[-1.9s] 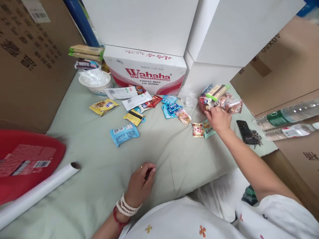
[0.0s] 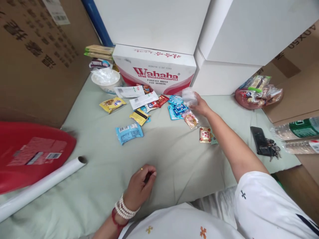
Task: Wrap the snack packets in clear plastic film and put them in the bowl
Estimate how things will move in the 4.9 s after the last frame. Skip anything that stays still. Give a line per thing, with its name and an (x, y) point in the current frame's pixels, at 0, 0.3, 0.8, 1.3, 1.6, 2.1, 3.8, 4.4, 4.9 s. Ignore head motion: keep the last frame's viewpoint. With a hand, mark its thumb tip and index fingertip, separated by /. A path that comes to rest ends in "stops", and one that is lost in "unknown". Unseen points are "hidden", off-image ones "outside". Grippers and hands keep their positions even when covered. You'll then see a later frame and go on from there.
clear plastic film sheet: (189, 98) (201, 104) (160, 151) (167, 153) (169, 156) (169, 152) (165, 151) (166, 150) (168, 149)
white paper cup with blue print: (106, 80) (106, 80) (106, 80) (106, 80) (105, 81) (155, 91) hidden (237, 114) (300, 64)
left hand: (155, 172)/(155, 175) (156, 170)/(158, 172) (167, 153)/(166, 152) (170, 160)/(166, 162) (169, 161)/(169, 161) (170, 160)/(169, 160) (167, 155)/(166, 157) (167, 156)/(165, 160) (166, 155)/(165, 160)
right hand: (190, 106)/(194, 92) (203, 106)/(209, 99) (165, 148)/(168, 149) (138, 105)/(138, 105) (111, 89)/(109, 88) (163, 100)/(164, 101) unknown

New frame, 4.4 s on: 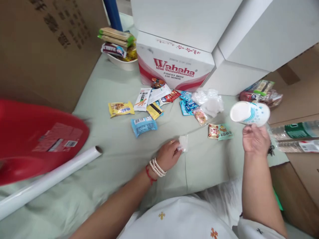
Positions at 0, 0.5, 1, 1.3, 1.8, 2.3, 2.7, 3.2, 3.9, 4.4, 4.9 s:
clear plastic film sheet: (183, 143) (183, 143) (182, 144) (184, 147) (186, 151) (185, 147) (186, 141) (186, 143) (191, 149) (188, 148) (203, 148)
white paper cup with blue print: (250, 114) (305, 74) hidden hidden hidden hidden hidden hidden hidden hidden hidden
white bowl of snacks: (121, 52) (121, 52) (121, 52) (121, 52) (118, 48) (120, 87) (141, 100) stops
left hand: (181, 148)/(179, 152) (181, 148)/(180, 152) (180, 150)/(179, 154) (182, 153)/(181, 154) (185, 154)/(184, 153) (183, 152)/(183, 152) (182, 147)/(180, 149) (181, 147)/(179, 147) (181, 147)/(181, 148) (184, 148)/(180, 149) (171, 140)/(167, 139)
right hand: (255, 121)/(257, 122) (290, 89)/(297, 84) (258, 111)/(257, 109) (215, 105)/(213, 104) (120, 72)/(120, 62) (136, 103)/(140, 103) (186, 117)/(183, 115) (197, 155)/(192, 155) (191, 146)/(192, 148) (196, 147)/(197, 148) (218, 157)/(220, 153)

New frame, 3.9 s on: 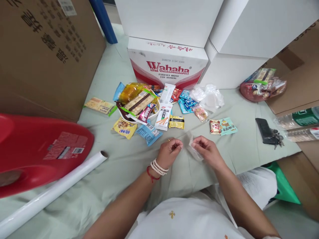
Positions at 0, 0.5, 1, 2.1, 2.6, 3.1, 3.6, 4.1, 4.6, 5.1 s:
clear plastic film sheet: (192, 147) (189, 145) (203, 144) (215, 151) (208, 161) (195, 158) (189, 153) (191, 152) (198, 152) (186, 147)
left hand: (182, 146)/(182, 147) (184, 146)/(181, 148) (171, 140)/(167, 139) (203, 152)/(199, 154) (209, 153)/(202, 152) (186, 148)/(184, 148) (181, 147)/(178, 148) (201, 153)/(198, 153) (197, 150)/(194, 153) (158, 148)/(154, 145)
right hand: (192, 144)/(193, 146) (196, 144)/(197, 145) (220, 152)/(221, 148) (237, 145)/(230, 138) (225, 144)/(218, 142) (205, 149)/(204, 149) (208, 144)/(203, 145) (204, 149)/(197, 144) (207, 147)/(203, 143) (212, 145)/(211, 147)

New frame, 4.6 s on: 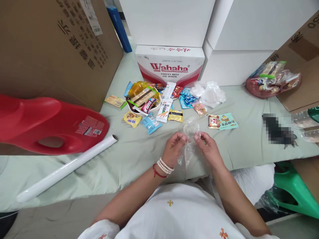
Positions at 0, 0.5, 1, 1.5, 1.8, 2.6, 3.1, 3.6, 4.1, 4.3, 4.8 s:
clear plastic film sheet: (190, 141) (178, 135) (187, 134) (192, 140) (191, 140) (186, 141) (196, 138) (183, 139) (183, 143) stops
yellow packet with black stripe: (175, 116) (175, 116) (175, 116) (175, 116) (175, 116) (175, 116) (175, 116) (175, 116) (174, 114) (184, 119) (180, 129)
left hand: (185, 136)/(184, 140) (154, 134)/(152, 131) (171, 152)/(175, 155) (170, 146)/(169, 152) (170, 151)/(176, 141) (171, 144)/(170, 136) (172, 142)/(179, 134) (165, 145)/(170, 137) (168, 157)/(169, 143) (166, 156)/(166, 144) (165, 147)/(163, 150)
right hand: (197, 135)/(197, 134) (203, 134)/(203, 137) (205, 127)/(206, 130) (209, 122)/(207, 122) (205, 151)/(200, 152) (203, 156)/(203, 161) (180, 154)/(175, 147) (207, 154)/(197, 153) (172, 120)/(172, 110) (184, 117)/(185, 109) (181, 127)/(178, 120)

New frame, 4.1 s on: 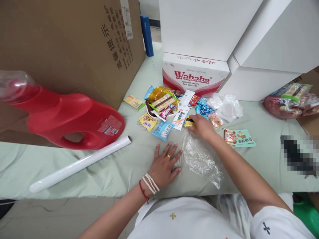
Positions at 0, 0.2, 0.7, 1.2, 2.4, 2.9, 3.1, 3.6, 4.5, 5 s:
yellow packet with black stripe: (190, 122) (202, 131) (195, 139) (223, 113) (251, 174) (244, 185) (254, 141) (254, 151) (219, 131) (207, 144)
mint green snack packet: (244, 138) (244, 138) (244, 138) (244, 138) (244, 138) (244, 138) (244, 138) (250, 144) (210, 129) (200, 145)
left hand: (180, 167)/(183, 152) (179, 165)/(180, 152) (179, 156)/(175, 158) (180, 161)/(191, 157) (173, 162)/(175, 161) (182, 160)/(186, 158) (183, 156)/(185, 154) (185, 170)/(189, 151) (185, 160)/(188, 149) (173, 182)/(183, 151)
right hand: (188, 128)/(189, 119) (204, 128)/(204, 120) (197, 138)/(193, 129) (220, 118)/(220, 111) (250, 178)/(243, 175) (243, 181)/(234, 174) (248, 140)/(247, 135) (254, 150)/(256, 148) (217, 128)/(214, 124) (205, 145)/(204, 143)

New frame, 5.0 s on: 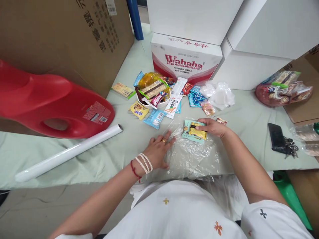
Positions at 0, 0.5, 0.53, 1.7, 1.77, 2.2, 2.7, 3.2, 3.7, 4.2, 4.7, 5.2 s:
clear plastic film sheet: (194, 154) (194, 154) (194, 154) (186, 132) (186, 132) (192, 137) (174, 134) (192, 143) (195, 140) (199, 143) (190, 142) (206, 136)
yellow packet with black stripe: (198, 131) (190, 138) (190, 138) (189, 139) (190, 139) (191, 142) (189, 141) (187, 140) (189, 137) (192, 140) (189, 141) (206, 138)
mint green snack packet: (191, 131) (185, 142) (185, 142) (185, 143) (185, 143) (190, 148) (183, 139) (181, 144) (185, 137) (192, 144) (190, 140) (206, 138)
left hand: (166, 167)/(175, 139) (161, 154)/(172, 137) (158, 154)/(172, 139) (160, 136)/(161, 134) (165, 141)/(167, 139) (187, 144)/(189, 140) (186, 144)/(187, 144) (170, 137)/(169, 137) (187, 140)/(189, 140) (189, 140)/(188, 142) (186, 142)/(186, 139) (203, 156)/(207, 141)
right hand: (196, 132)/(195, 130) (201, 147)/(198, 138) (203, 153)/(199, 143) (191, 133)/(188, 133) (191, 134)/(188, 135) (193, 125)/(194, 119) (190, 143)/(182, 138) (188, 151)/(178, 147) (191, 154)/(184, 152) (209, 144)/(210, 145) (193, 142)/(188, 143) (212, 143)/(212, 140)

